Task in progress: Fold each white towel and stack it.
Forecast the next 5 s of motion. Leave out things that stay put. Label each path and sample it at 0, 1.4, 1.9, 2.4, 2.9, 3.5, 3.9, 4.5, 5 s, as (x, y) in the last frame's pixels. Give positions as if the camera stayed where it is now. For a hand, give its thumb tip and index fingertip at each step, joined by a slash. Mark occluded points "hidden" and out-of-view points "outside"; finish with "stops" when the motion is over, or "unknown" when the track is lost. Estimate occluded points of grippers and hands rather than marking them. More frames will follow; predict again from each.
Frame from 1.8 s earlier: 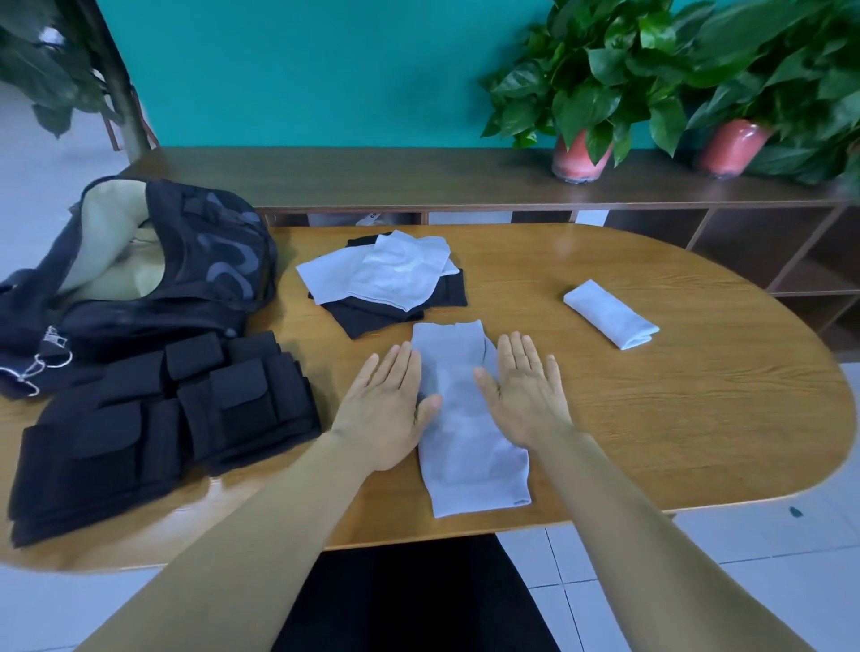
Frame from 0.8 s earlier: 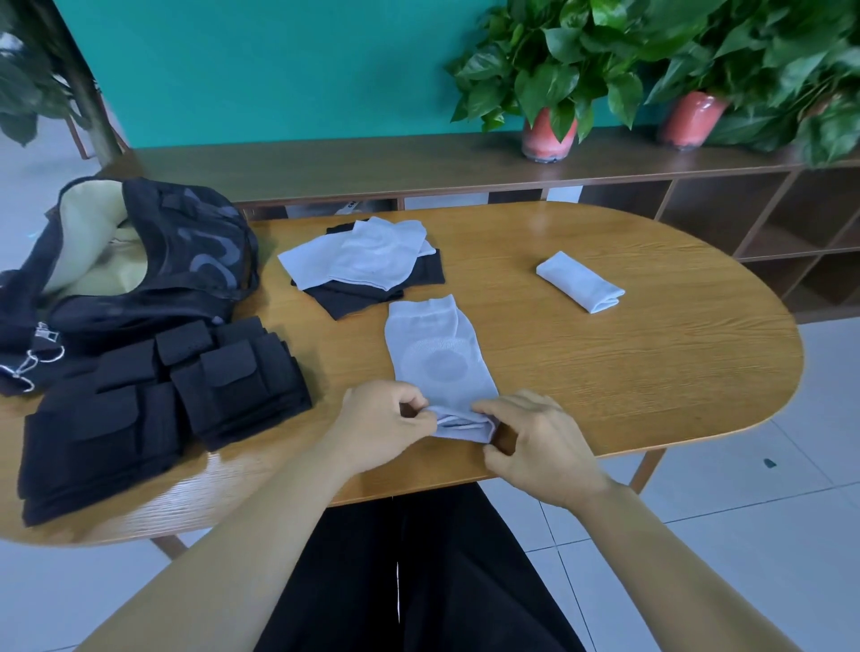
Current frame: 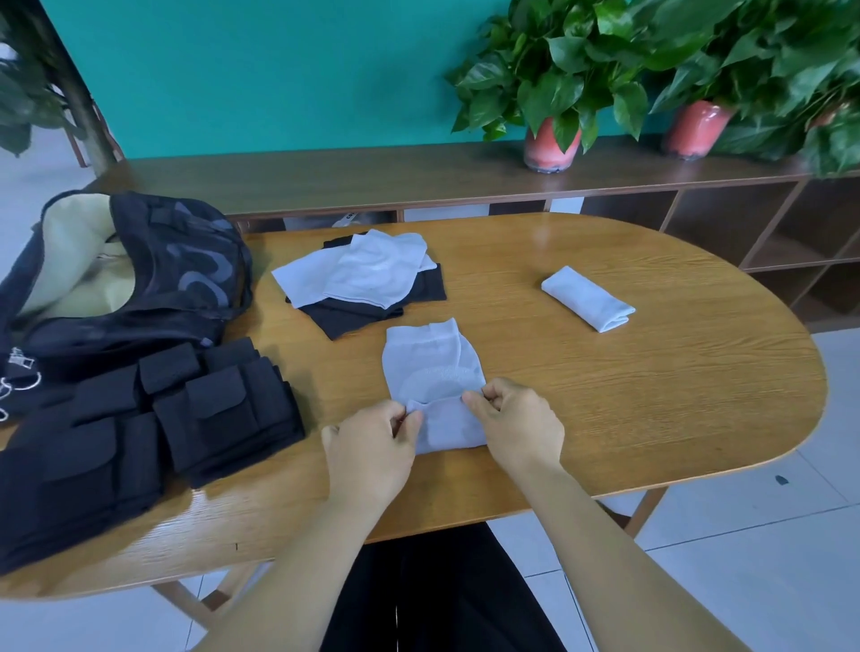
white towel: (435, 386) (448, 387) (459, 381) (437, 372) (463, 396) (445, 396) (447, 397) (442, 415) (439, 416)
left hand: (411, 403)/(398, 439) (422, 424)/(415, 377) (415, 402)/(421, 371) (462, 395)/(464, 391) (424, 412)/(445, 402) (454, 416)/(462, 392) (454, 418)/(445, 415) (417, 443)/(424, 419) (431, 488)/(432, 470)
right hand: (470, 388)/(483, 412) (448, 474)/(453, 432) (455, 429)/(450, 405) (496, 403)/(483, 382) (522, 446)/(499, 427) (516, 395)/(481, 391) (511, 421)/(491, 418) (498, 443)/(478, 433) (476, 479)/(458, 455)

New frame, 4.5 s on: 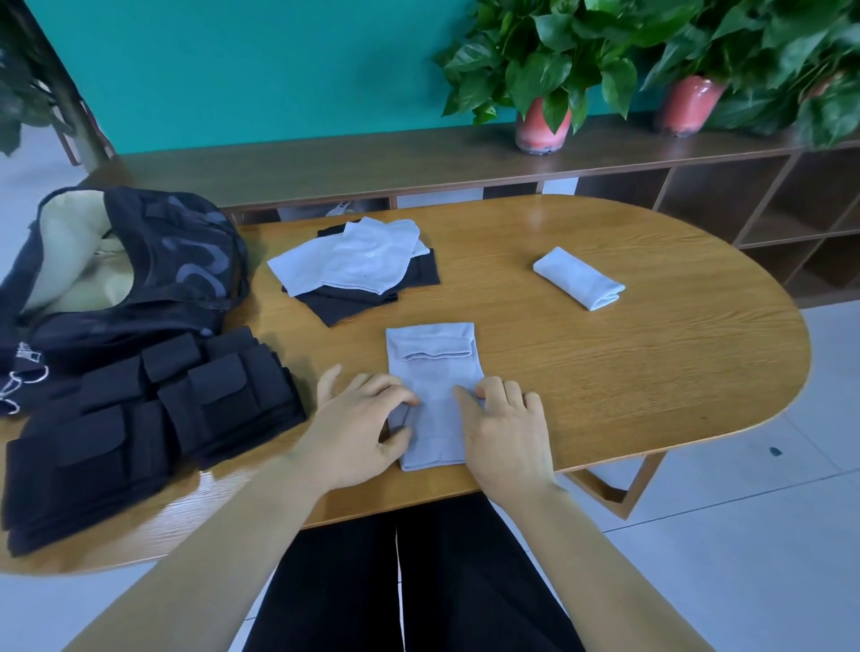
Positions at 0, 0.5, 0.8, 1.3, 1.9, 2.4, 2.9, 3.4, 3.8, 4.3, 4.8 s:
white towel: (437, 394) (434, 394) (433, 383) (429, 374) (429, 374) (428, 371) (429, 370) (424, 377) (422, 376) (423, 358) (425, 362)
left hand: (413, 421)/(420, 398) (428, 462)/(428, 446) (404, 426)/(406, 434) (405, 379)/(390, 412) (400, 384)/(381, 390) (424, 413)/(424, 368) (422, 409)/(429, 372) (402, 400)/(407, 418) (415, 413)/(421, 401) (388, 343)/(384, 359) (372, 348)/(374, 364)
right hand: (491, 418)/(472, 410) (470, 452)/(453, 430) (479, 439)/(463, 417) (469, 378)/(484, 405) (472, 375)/(493, 377) (427, 428)/(441, 372) (465, 418)/(455, 392) (472, 408)/(464, 411) (463, 404)/(457, 406) (461, 341)/(476, 353) (464, 337)/(473, 335)

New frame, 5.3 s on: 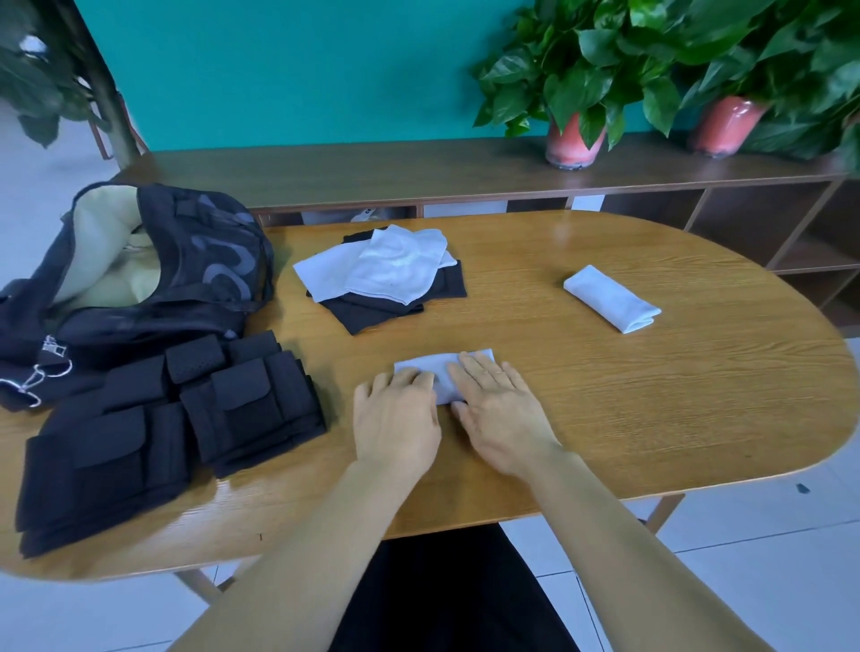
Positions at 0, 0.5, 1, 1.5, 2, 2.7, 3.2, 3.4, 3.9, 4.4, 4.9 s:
white towel: (445, 375) (483, 364) (549, 330) (579, 314) (575, 300) stops
white towel: (398, 263) (398, 263) (398, 263) (398, 263) (398, 263) (398, 263) (397, 261) (398, 260) (432, 295) (466, 384) (458, 383)
left hand: (424, 383)/(432, 369) (446, 377)/(465, 339) (520, 322)/(527, 300) (540, 291)/(564, 274) (524, 277)/(546, 255) (363, 298)/(363, 263) (346, 304)/(341, 269) (344, 301)/(341, 265) (355, 322)/(355, 283) (429, 377)/(430, 339) (463, 422)/(431, 369)
right hand: (456, 390)/(451, 356) (498, 380)/(493, 348) (571, 354)/(568, 341) (594, 339)/(596, 327) (589, 339)/(596, 323) (417, 333)/(427, 310) (415, 307)/(408, 307) (418, 292)/(412, 293) (478, 341)/(475, 346) (529, 415)/(512, 415) (490, 434)/(496, 370)

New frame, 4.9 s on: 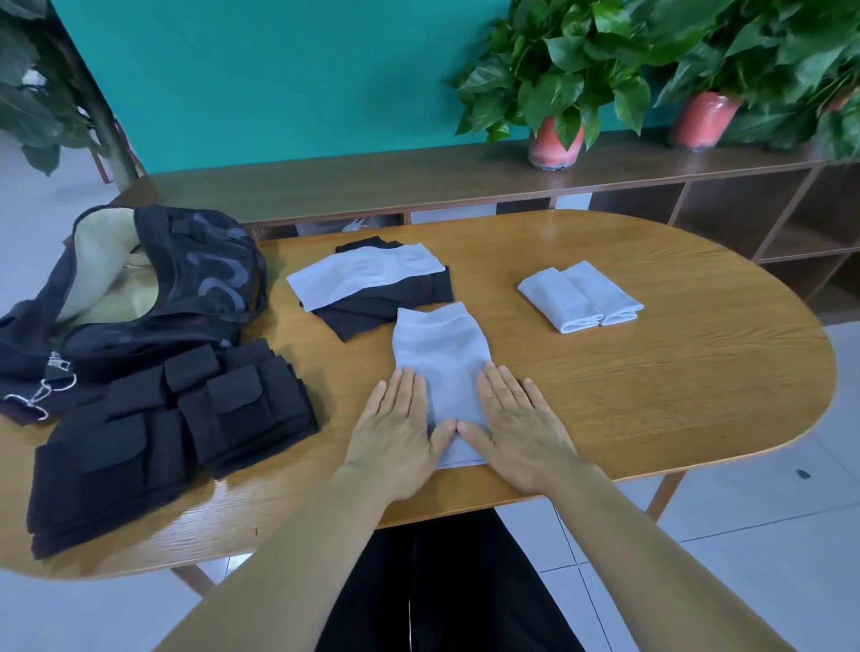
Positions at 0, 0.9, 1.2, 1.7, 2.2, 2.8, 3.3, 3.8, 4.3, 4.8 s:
white towel: (443, 380) (453, 409) (455, 416) (455, 411) (452, 403) (451, 384) (451, 379) (452, 380) (450, 377) (469, 376)
left hand: (448, 416)/(416, 368) (446, 365)/(427, 317) (446, 375)/(414, 329) (425, 375)/(399, 329) (464, 500)/(446, 462) (445, 413)/(416, 436) (423, 390)/(411, 408) (410, 405)/(408, 395) (454, 437)/(437, 389) (422, 397)/(424, 357)
right hand: (469, 425)/(479, 365) (455, 352)/(459, 310) (444, 365)/(460, 327) (467, 354)/(487, 322) (489, 433)/(483, 436) (492, 411)/(512, 430) (489, 388)/(508, 402) (508, 384)/(522, 390) (482, 441)/(493, 405) (451, 464)/(464, 437)

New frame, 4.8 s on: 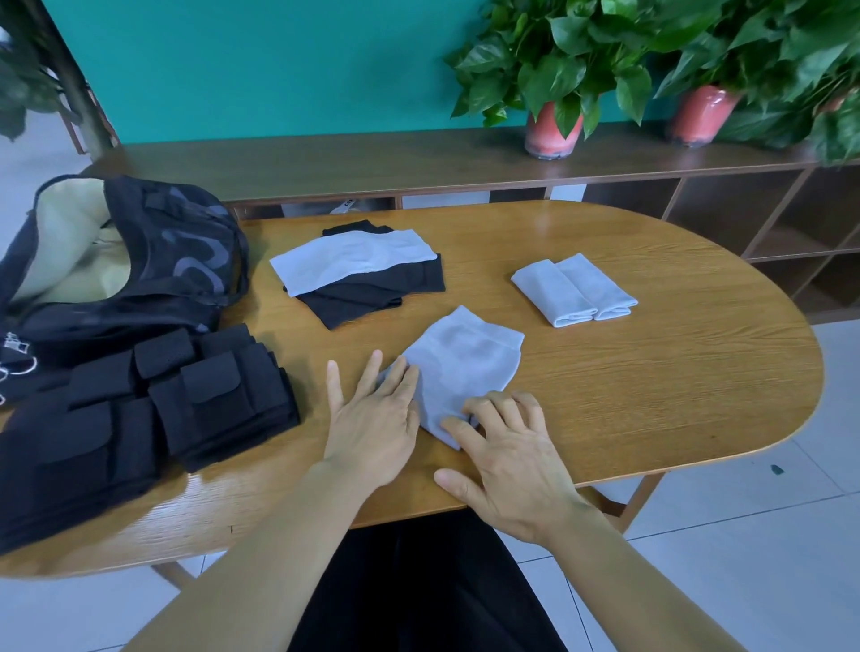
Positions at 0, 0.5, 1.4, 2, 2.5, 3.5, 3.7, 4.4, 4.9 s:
white towel: (460, 370) (446, 358) (461, 375) (446, 380) (453, 399) (451, 409) (452, 405) stops
left hand: (410, 391)/(413, 348) (470, 364)/(468, 357) (453, 391)/(453, 378) (452, 404)/(444, 426) (418, 415)/(425, 414) (419, 419)/(401, 442) (421, 400)/(410, 421) (424, 412)/(421, 399) (412, 449)/(429, 429)
right hand: (438, 461)/(453, 432) (499, 363)/(483, 347) (495, 404)/(511, 407) (512, 392)/(493, 389) (506, 433)/(489, 432) (490, 426)/(516, 445) (492, 409)/(518, 442) (476, 431)/(484, 402) (475, 457)/(493, 417)

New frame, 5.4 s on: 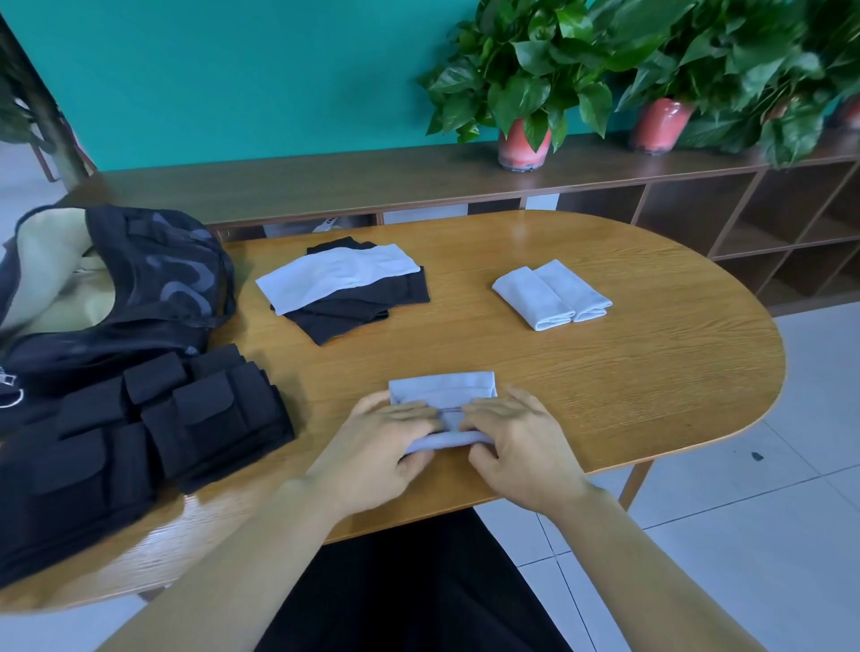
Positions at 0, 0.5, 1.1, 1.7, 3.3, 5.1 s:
white towel: (443, 409) (440, 386) (438, 387) (438, 400) (521, 326) (531, 288)
left hand: (436, 448)/(441, 433) (405, 369)/(397, 384) (363, 368)/(371, 356) (396, 383)/(397, 410) (483, 280)/(487, 279) (461, 261)/(469, 252)
right hand: (484, 439)/(473, 440) (480, 369)/(482, 379) (497, 359)/(503, 338) (472, 392)/(469, 403) (558, 332)/(569, 316) (552, 296)/(530, 276)

